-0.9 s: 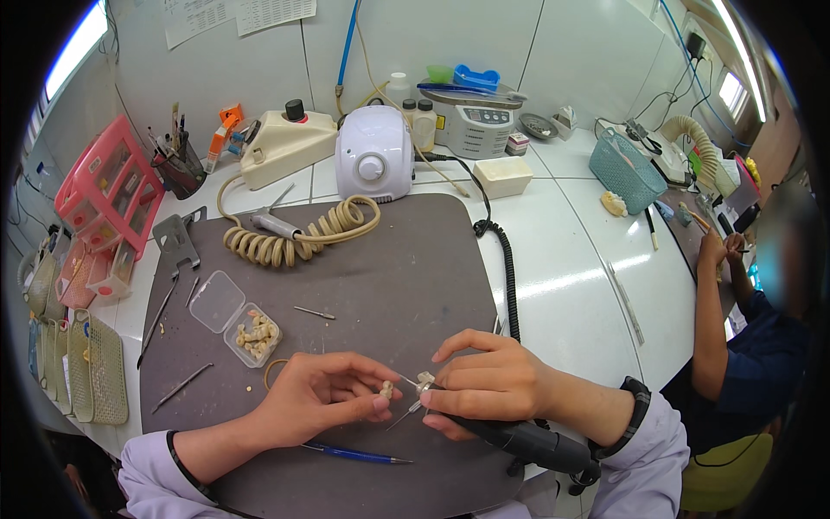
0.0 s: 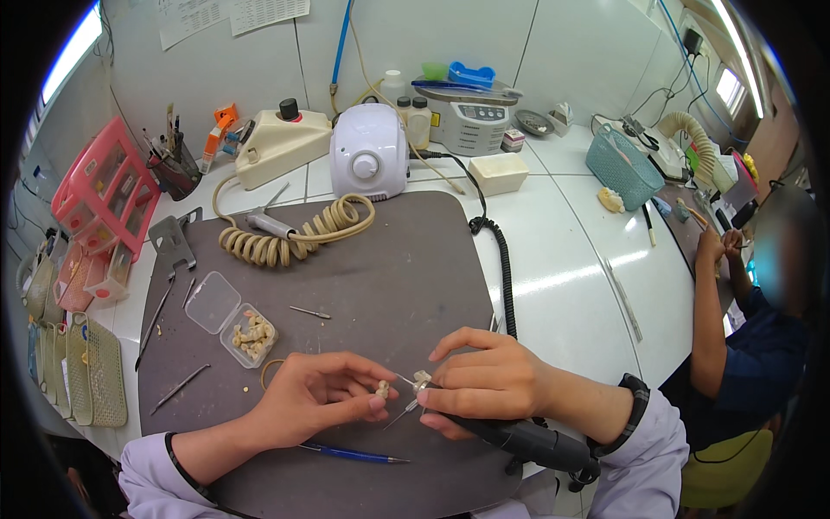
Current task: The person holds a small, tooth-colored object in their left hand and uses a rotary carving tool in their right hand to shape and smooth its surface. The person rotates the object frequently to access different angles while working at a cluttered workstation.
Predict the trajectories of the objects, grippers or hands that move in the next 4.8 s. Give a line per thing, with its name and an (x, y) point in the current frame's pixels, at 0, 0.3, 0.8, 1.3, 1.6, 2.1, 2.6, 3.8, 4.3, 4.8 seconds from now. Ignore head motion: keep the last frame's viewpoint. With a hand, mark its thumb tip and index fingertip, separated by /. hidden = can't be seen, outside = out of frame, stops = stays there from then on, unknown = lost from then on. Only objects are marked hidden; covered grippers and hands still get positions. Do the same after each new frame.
small tooth-colored dental crown: (383, 388) (383, 389) (389, 390) (390, 395) stops
black rotary handpiece: (508, 433) (507, 433) (501, 391) (495, 402) (494, 403) (498, 404) (495, 404) (495, 400) stops
left hand: (379, 404)/(391, 379) (379, 404)/(391, 379) (384, 405)/(390, 383) (380, 407)/(392, 385) (381, 411)/(387, 390) (382, 413)/(391, 390) stops
right hand: (427, 413)/(426, 400) (427, 414)/(425, 401) (437, 407)/(437, 376) (423, 421)/(429, 384) stops

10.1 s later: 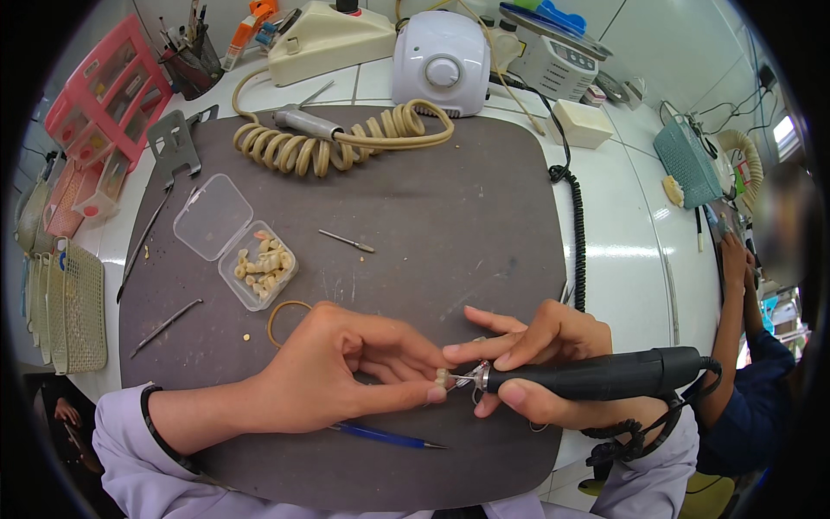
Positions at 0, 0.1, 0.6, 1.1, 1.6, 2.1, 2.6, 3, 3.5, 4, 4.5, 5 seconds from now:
small tooth-colored dental crown: (442, 378) (442, 378) (441, 376) (441, 377) (440, 377) (440, 365) (433, 350) (430, 349) (424, 347) (427, 358) stops
black rotary handpiece: (589, 378) (586, 379) (581, 387) (587, 384) (584, 382) (623, 347) (619, 261) (569, 286) (565, 297) (561, 314) (557, 324) (553, 331)
left hand: (429, 393)/(439, 369) (429, 393)/(439, 369) (430, 389)/(441, 368) (429, 390)/(440, 369) (427, 391)/(436, 368) (437, 384)/(443, 353) (426, 370)/(436, 340) (425, 370)/(433, 339) (421, 372)/(427, 340) (418, 378)/(430, 349) stops
right hand: (501, 399)/(510, 368) (500, 399)/(507, 367) (488, 401)/(497, 371) (493, 404)/(502, 370) (490, 402)/(497, 371) (565, 283)/(594, 259) (587, 196)/(594, 188) (525, 240)/(545, 219) (505, 261)/(531, 226) (503, 272)/(533, 245) (501, 278)/(530, 255) (503, 281)/(521, 263)

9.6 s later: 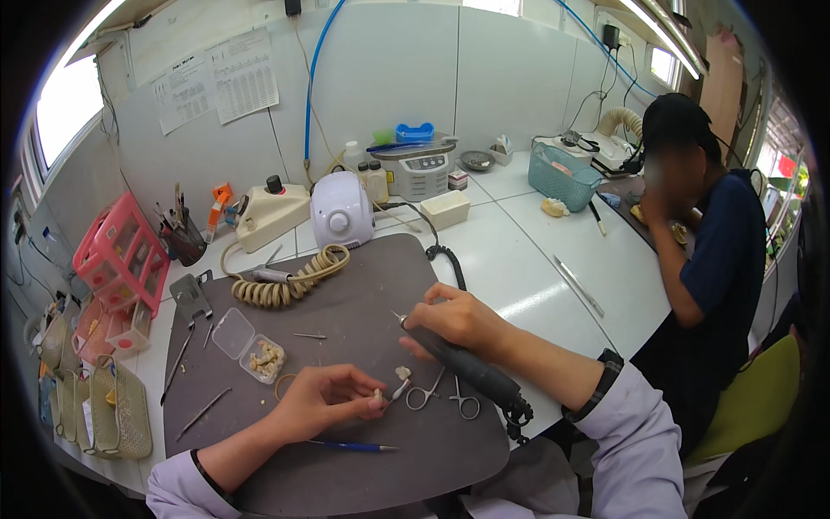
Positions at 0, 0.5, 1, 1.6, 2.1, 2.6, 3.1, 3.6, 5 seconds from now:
small tooth-colored dental crown: (377, 393) (378, 394) hidden hidden hidden (380, 393) (358, 370) (362, 374) hidden

